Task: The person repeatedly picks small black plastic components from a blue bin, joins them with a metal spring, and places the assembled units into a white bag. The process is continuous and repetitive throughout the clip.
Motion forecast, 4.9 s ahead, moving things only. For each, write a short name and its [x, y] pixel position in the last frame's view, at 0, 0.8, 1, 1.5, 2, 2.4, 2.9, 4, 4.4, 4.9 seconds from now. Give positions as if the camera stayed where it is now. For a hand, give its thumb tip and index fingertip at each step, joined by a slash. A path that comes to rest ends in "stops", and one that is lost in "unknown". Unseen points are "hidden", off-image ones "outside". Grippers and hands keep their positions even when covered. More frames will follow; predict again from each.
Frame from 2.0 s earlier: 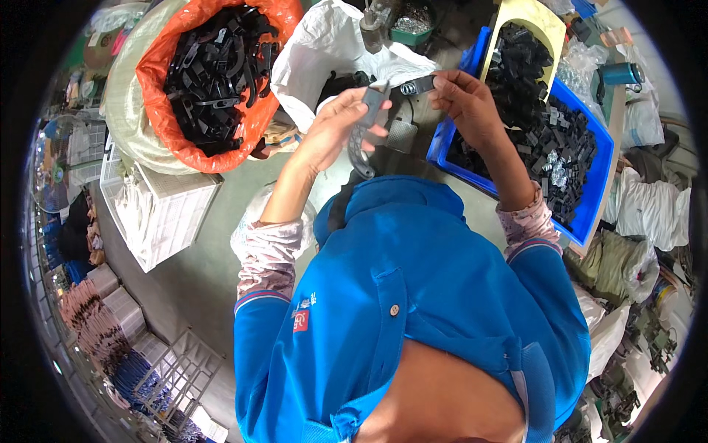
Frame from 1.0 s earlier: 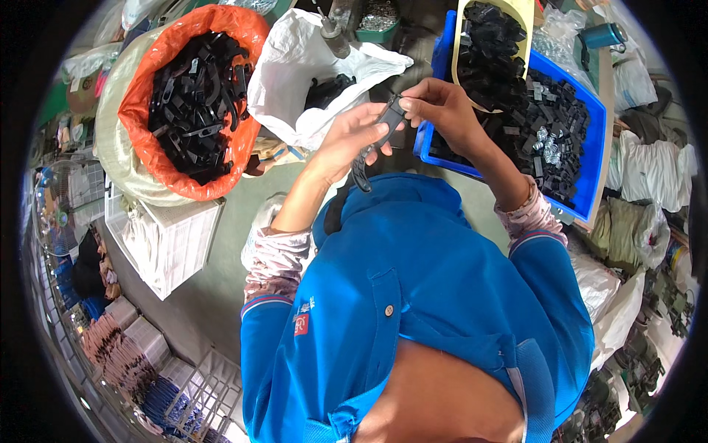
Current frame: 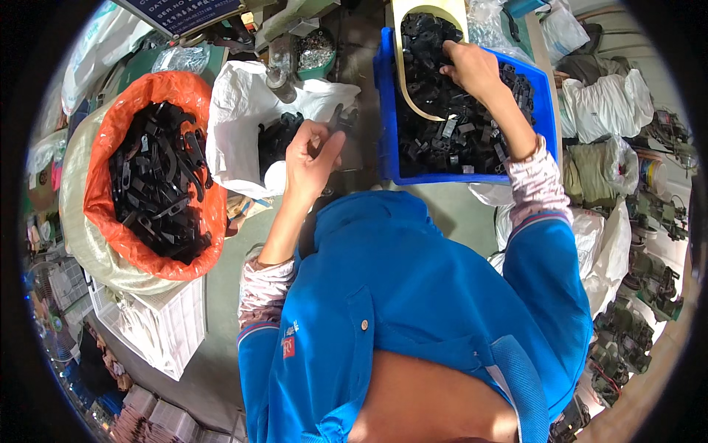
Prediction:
curved black plastic handle: [323, 137] [272, 128] [265, 126] [261, 100] [262, 80] [255, 83] [249, 86] hidden hidden hidden
black plastic hinge piece: [448, 50] [317, 93] [307, 91] [299, 80] [300, 62] [305, 65] [286, 66] hidden hidden hidden
curved black plastic handle: hidden hidden hidden hidden hidden hidden hidden [183, 174] [182, 207] [251, 174]
left hand: [341, 137]/[329, 143] [288, 128]/[276, 131] [281, 129]/[270, 126] [262, 114]/[266, 82] [267, 89]/[271, 63] [258, 96]/[255, 85] [255, 94]/[254, 84] [192, 184]/[176, 183] [178, 206]/[172, 193] [235, 165]/[241, 145]
right hand: [447, 67]/[449, 53] [326, 88]/[317, 83] [316, 88]/[309, 81] [294, 85]/[289, 74] [295, 66]/[294, 60] [318, 56]/[311, 51] [332, 65]/[327, 56] [311, 58]/[314, 48] [290, 58]/[289, 57] [261, 64]/[265, 64]

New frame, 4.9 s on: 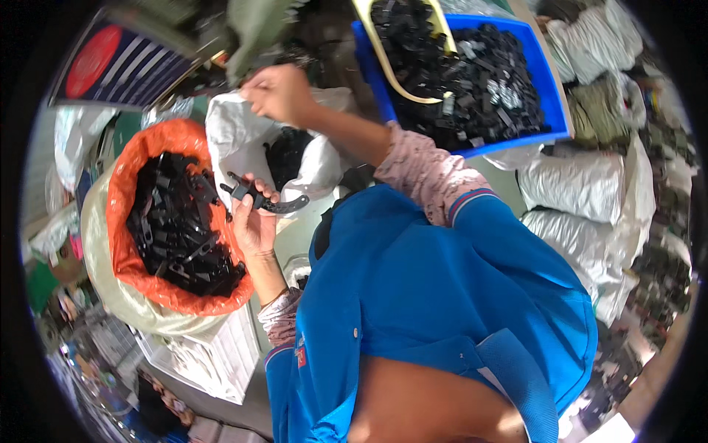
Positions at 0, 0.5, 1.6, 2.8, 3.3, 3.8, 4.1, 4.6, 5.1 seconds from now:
curved black plastic handle: [265, 202] [342, 161] [434, 140] [433, 138] [437, 139] [465, 118] [463, 132] [417, 121] [349, 143]
metal spring: hidden hidden [475, 106] [453, 117] [461, 122] [487, 116] [483, 110] [452, 100] [374, 132]
left hand: [248, 197]/[249, 176] [358, 141]/[351, 140] [449, 121]/[447, 111] [451, 116]/[447, 112] [459, 123]/[456, 126] [484, 117]/[480, 116] [483, 113]/[479, 112] [445, 123]/[438, 102] [384, 143]/[369, 129]
right hand: [244, 96]/[247, 94] [473, 107]/[484, 103] [480, 106]/[479, 104] [488, 108]/[481, 104] [469, 124]/[464, 119] [489, 102]/[490, 96] [506, 102]/[508, 94] [465, 102]/[460, 94] [389, 130]/[390, 124]

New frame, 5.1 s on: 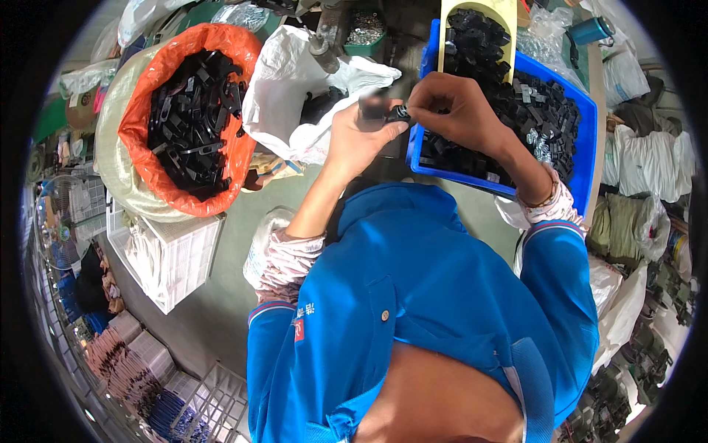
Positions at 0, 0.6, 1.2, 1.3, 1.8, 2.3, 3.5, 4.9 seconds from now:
curved black plastic handle: [374, 112] [337, 110] [351, 101] [350, 96] [389, 105] [365, 103] [353, 104] [383, 163]
metal spring: [400, 112] [366, 95] [377, 87] [380, 85] [418, 107] [404, 104] [389, 109] [407, 130]
small black plastic sleeve: hidden [383, 97] [393, 85] [396, 82] [428, 96] [426, 107] [406, 109] [415, 117]
left hand: [405, 127]/[398, 109] [373, 103]/[362, 92] [385, 101]/[371, 100] [387, 95]/[375, 99] [417, 114]/[406, 119] [398, 111]/[397, 102] [386, 106]/[382, 104] [399, 144]/[406, 127]
right hand: [415, 115]/[418, 111] [391, 108]/[385, 94] [401, 98]/[395, 89] [405, 97]/[399, 87] [436, 108]/[430, 97] [438, 116]/[429, 101] [418, 116]/[413, 100] [427, 110]/[417, 103]

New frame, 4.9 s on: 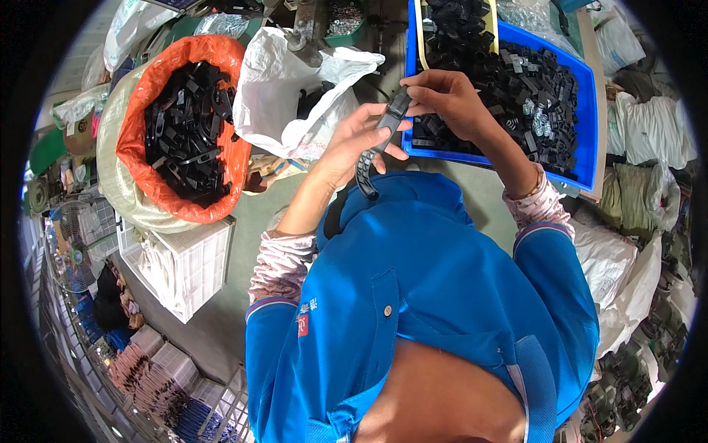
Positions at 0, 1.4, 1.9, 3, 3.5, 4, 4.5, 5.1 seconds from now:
curved black plastic handle: [374, 150] [367, 117] [338, 93] [283, 63] [289, 45] [277, 44] [285, 43] hidden
black plastic hinge piece: hidden hidden [444, 11] [314, 45] [321, 31] [311, 30] [308, 22] hidden
left hand: [386, 128]/[394, 111] [381, 121]/[366, 126] [357, 98]/[341, 106] [284, 73]/[278, 64] [292, 52]/[297, 31] [278, 55]/[277, 46] [281, 59]/[276, 48] [248, 104]/[235, 100]
right hand: [412, 90]/[402, 85] [446, 32]/[443, 22] [441, 17]/[439, 9] [311, 54]/[308, 39] [316, 38]/[319, 27] [369, 31]/[365, 19] [386, 38]/[380, 18] [367, 25]/[369, 19]

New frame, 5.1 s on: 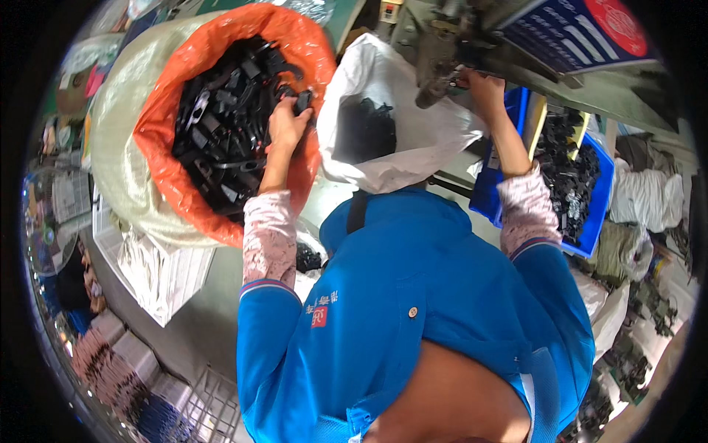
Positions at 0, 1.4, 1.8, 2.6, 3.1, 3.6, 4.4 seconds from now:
curved black plastic handle: [299, 107] [500, 183] [515, 198] [511, 185] [484, 185] [463, 179] [452, 158]
metal spring: hidden hidden hidden [550, 200] [509, 184] [489, 168] [482, 160]
left hand: [312, 107]/[295, 96] [516, 196]/[514, 186] [530, 204]/[531, 196] [524, 199]/[530, 182] [502, 192]/[505, 171] [488, 179]/[484, 160] [479, 168]/[474, 159]
right hand: [468, 78]/[469, 71] [523, 186]/[532, 181] [533, 217]/[535, 212] [554, 206]/[553, 195] [520, 193]/[521, 183] [501, 186]/[491, 173] [505, 169]/[496, 155]

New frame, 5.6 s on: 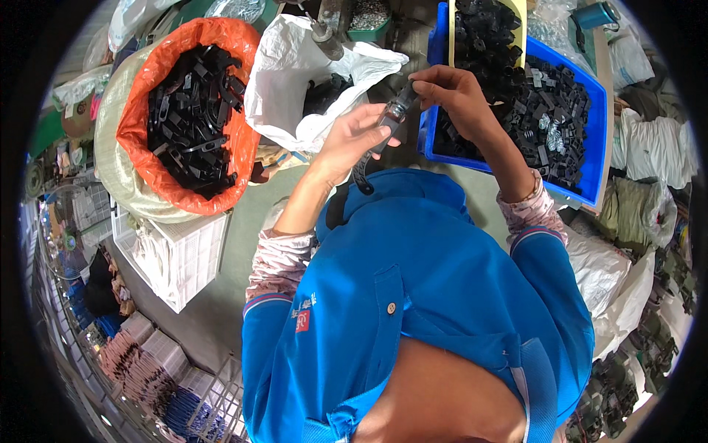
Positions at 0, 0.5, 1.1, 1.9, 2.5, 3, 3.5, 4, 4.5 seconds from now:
curved black plastic handle: [372, 147] [377, 144] [389, 116] [333, 100] [313, 84] [300, 49] [306, 33] [300, 32] [298, 40]
small black plastic sleeve: [406, 96] [398, 111] hidden hidden hidden hidden hidden hidden hidden
black plastic hinge piece: hidden hidden hidden [391, 68] [355, 58] [340, 34] [350, 26] [338, 22] [325, 24]
left hand: [388, 129]/[391, 111] [395, 125]/[396, 110] [402, 123]/[392, 119] [351, 106]/[332, 111] [326, 93]/[308, 92] [301, 59]/[299, 45] [308, 40]/[315, 21] [301, 42]/[299, 32] [294, 58]/[288, 37]
right hand: [416, 89]/[410, 82] [407, 104]/[405, 99] [489, 84]/[495, 74] [406, 78]/[399, 60] [362, 66]/[354, 50] [342, 43]/[340, 29] [350, 32]/[349, 21] [384, 24]/[378, 15] [400, 28]/[398, 16]

